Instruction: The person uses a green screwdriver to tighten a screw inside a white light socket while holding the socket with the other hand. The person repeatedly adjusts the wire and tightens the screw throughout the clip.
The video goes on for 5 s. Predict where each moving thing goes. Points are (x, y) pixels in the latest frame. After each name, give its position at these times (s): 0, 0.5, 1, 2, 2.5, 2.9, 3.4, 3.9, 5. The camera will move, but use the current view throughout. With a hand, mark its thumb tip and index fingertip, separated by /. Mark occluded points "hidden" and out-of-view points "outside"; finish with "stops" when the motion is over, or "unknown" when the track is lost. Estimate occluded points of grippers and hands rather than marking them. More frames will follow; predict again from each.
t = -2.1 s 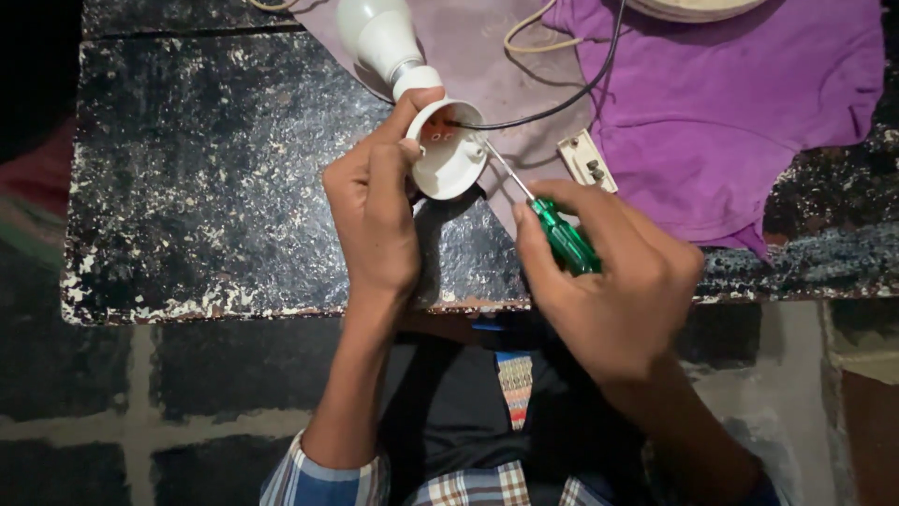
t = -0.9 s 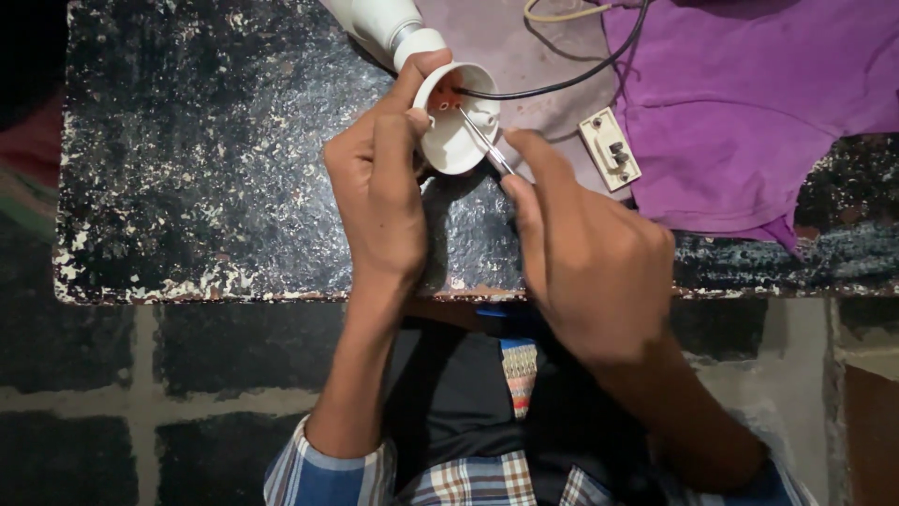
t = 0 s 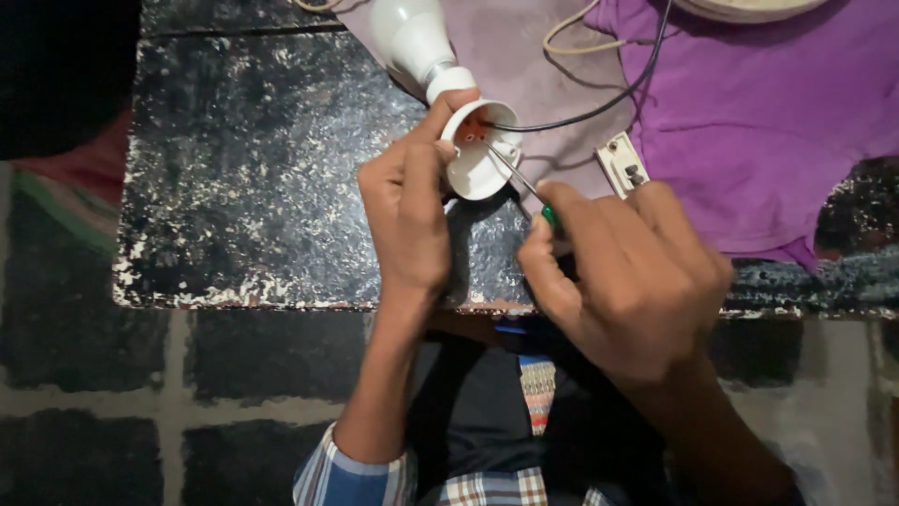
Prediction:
green-handled screwdriver: (546, 212) (554, 212) (541, 200) (551, 198) (558, 188) (561, 194) (547, 199) (553, 197) (537, 215)
right hand: (545, 215)/(548, 182) (549, 223)/(569, 190) (517, 201)/(554, 181) (546, 233)/(583, 212) (559, 202)/(593, 176) (581, 225)/(582, 186) (549, 231)/(582, 201) (567, 236)/(595, 196) (538, 234)/(571, 258)

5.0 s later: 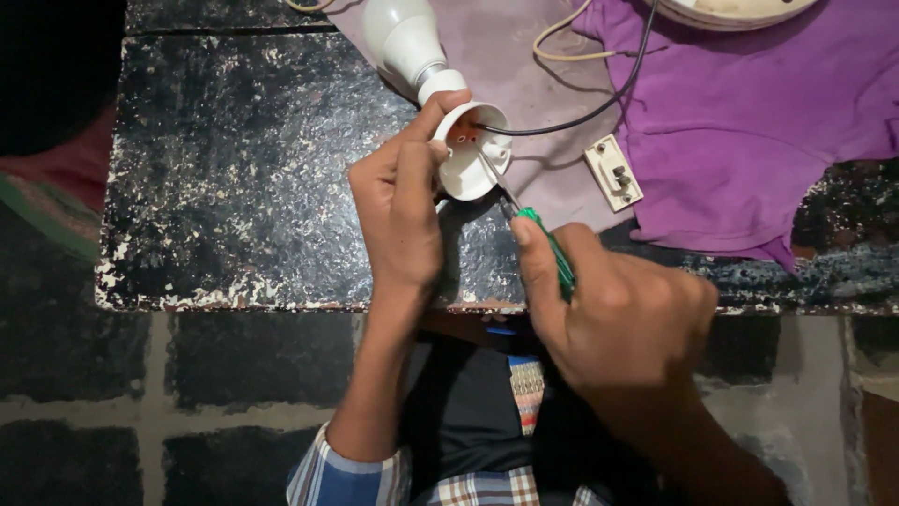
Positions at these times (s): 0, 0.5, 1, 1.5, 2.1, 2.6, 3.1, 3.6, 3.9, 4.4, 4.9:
green-handled screwdriver: (527, 216) (537, 213) (582, 215) (535, 141) (537, 146) (552, 250) (536, 238) (728, 211) outside (597, 84) (638, 13)
black wire: (641, 59) (641, 59) (641, 59) (644, 59) (639, 66) outside stops
beige wire: (573, 17) (573, 17) (573, 17) (573, 17) (573, 17) (573, 17) (573, 17) (573, 17) (573, 17) (573, 17) outside
left hand: (432, 141)/(462, 96) (426, 141)/(459, 100) (420, 141)/(456, 97) (415, 150)/(454, 110) (410, 149)/(453, 112) (416, 155)/(458, 118) (421, 155)/(463, 112) (425, 147)/(459, 100) (428, 146)/(465, 96) (429, 143)/(466, 91) (427, 146)/(469, 101)
right hand: (527, 235)/(559, 259) (540, 233)/(572, 235) (604, 215)/(614, 212) (528, 147)/(556, 137) (554, 152)/(570, 154) (532, 244)/(566, 228) (531, 248)/(542, 199) (704, 240)/(674, 224) (786, 125)/(817, 137) (607, 97)/(599, 47) outside

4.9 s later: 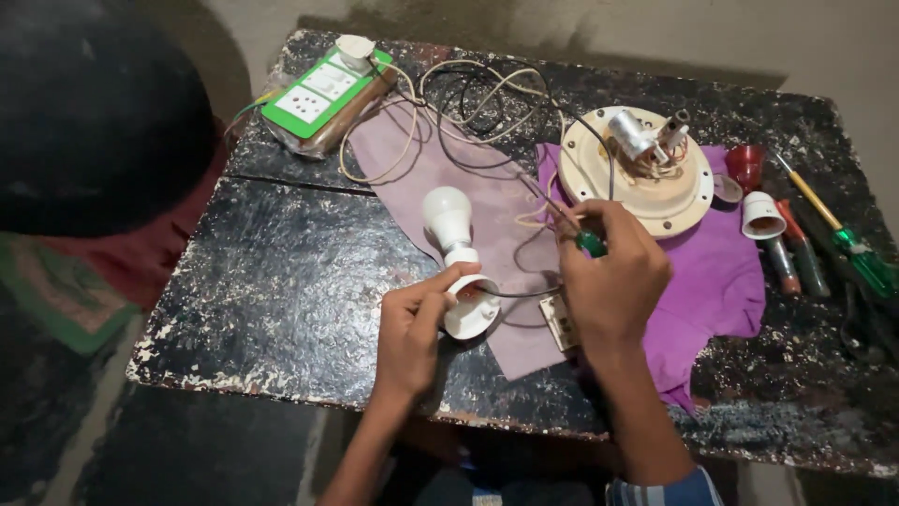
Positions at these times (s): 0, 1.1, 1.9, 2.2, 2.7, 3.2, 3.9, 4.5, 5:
green-handled screwdriver: (586, 239) (524, 261) (518, 297) (508, 305) (581, 273) (517, 283) (512, 301) (505, 305) (503, 308)
beige wire: (552, 177) (551, 169) (555, 180) (552, 181) (572, 187) (564, 190) (565, 196) stops
right hand: (568, 220)/(581, 209) (510, 260)/(508, 224) (517, 283)/(504, 262) (517, 277)/(499, 263) (542, 260)/(537, 266) (488, 281)/(493, 268) (480, 298)/(486, 278) stops

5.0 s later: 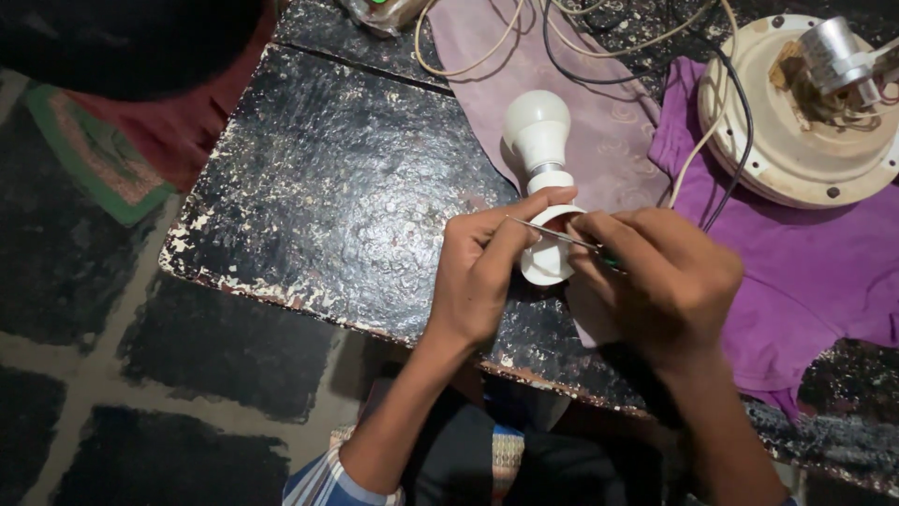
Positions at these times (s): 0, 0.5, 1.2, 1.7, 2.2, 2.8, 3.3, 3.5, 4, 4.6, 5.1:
green-handled screwdriver: (605, 254) (665, 249) (589, 317) (593, 311) (596, 312) (592, 280) (625, 303) (622, 302) (630, 318) (493, 457) (493, 457)
white light socket with bulb: (553, 208) (559, 202) (562, 200) (564, 203) (567, 205) (568, 206) (574, 207) (579, 205) (578, 207) (564, 210) (566, 219)
beige wire: (716, 124) (731, 121) (721, 145) stops
left hand: (530, 219)/(568, 194) (522, 223)/(570, 193) (525, 222)/(571, 185) (525, 225)/(570, 188) (528, 225)/(573, 193) (541, 231)/(576, 195) (548, 227)/(581, 197) (551, 231)/(583, 192) (548, 232)/(581, 192) (540, 232)/(574, 193) (540, 236)/(566, 205)
right hand: (576, 243)/(593, 217) (613, 219)/(628, 194) (583, 319)/(595, 288) (586, 314)/(598, 280) (592, 312)/(603, 284) (600, 305)/(610, 285) (644, 301)/(633, 301) (630, 314)/(640, 284) (638, 327)/(655, 290) (545, 324)/(543, 291) (559, 441)/(557, 430)

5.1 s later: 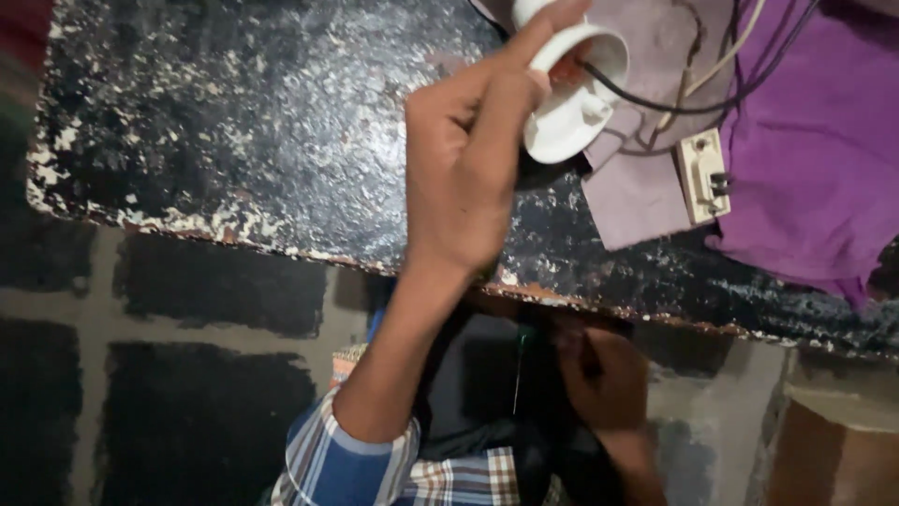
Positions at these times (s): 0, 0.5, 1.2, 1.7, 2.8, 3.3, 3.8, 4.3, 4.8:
green-handled screwdriver: (524, 342) (526, 380) (765, 314) (703, 197) (718, 174) (746, 163) (810, 160) (769, 151) (760, 165)
white light socket with bulb: (565, 39) (568, 41) (588, 36) (580, 29) (582, 4) (583, 3) (592, 15) (587, 8) (578, 11)
left hand: (526, 74)/(564, 16) (521, 83)/(571, 35) (539, 78)/(582, 6) (529, 85)/(559, 20) (541, 47)/outside (546, 52)/outside (553, 60)/outside (544, 60)/(576, 4) (535, 56)/outside
right hand: (567, 334)/(564, 323) (520, 356)/(534, 322) (790, 304)/(828, 283) (694, 210)/(725, 189) (663, 212)/(727, 171) (683, 210)/(746, 144) (715, 185)/(805, 145) (736, 256)/(758, 161) (708, 179)/(741, 136)

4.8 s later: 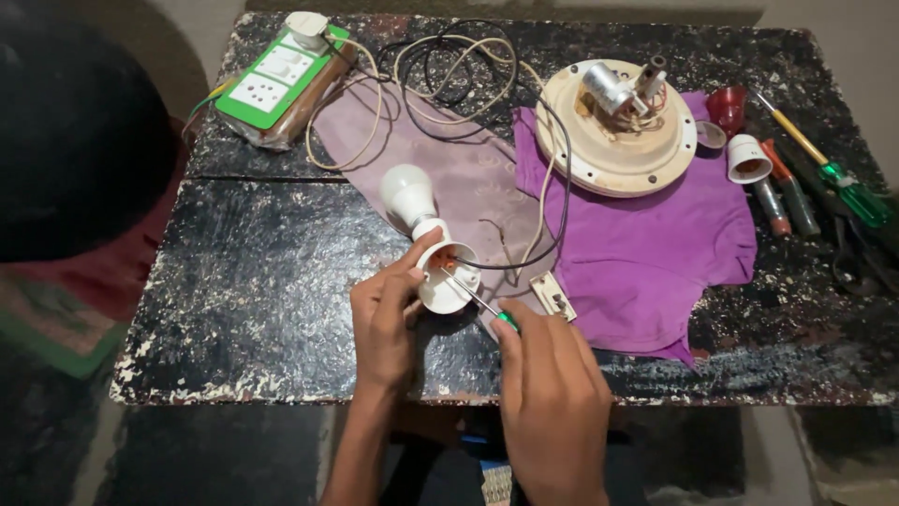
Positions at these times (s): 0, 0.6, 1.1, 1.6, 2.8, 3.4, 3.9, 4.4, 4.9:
green-handled screwdriver: (504, 316) (576, 291) (518, 252) (490, 282) (503, 302) (483, 306) (489, 312) (483, 315) (486, 326)
left hand: (417, 272)/(438, 232) (415, 273)/(439, 237) (419, 277)/(445, 243) (419, 275)/(449, 245) (426, 290)/(448, 238) (432, 292)/(454, 243) (426, 290)/(450, 242) stops
right hand: (505, 323)/(510, 301) (570, 296)/(561, 274) (501, 253)/(504, 228) (501, 284)/(482, 247) (481, 280)/(485, 260) (482, 290)/(469, 258) (507, 294)/(477, 251) (500, 287)/(475, 255) (482, 273)/(488, 245)

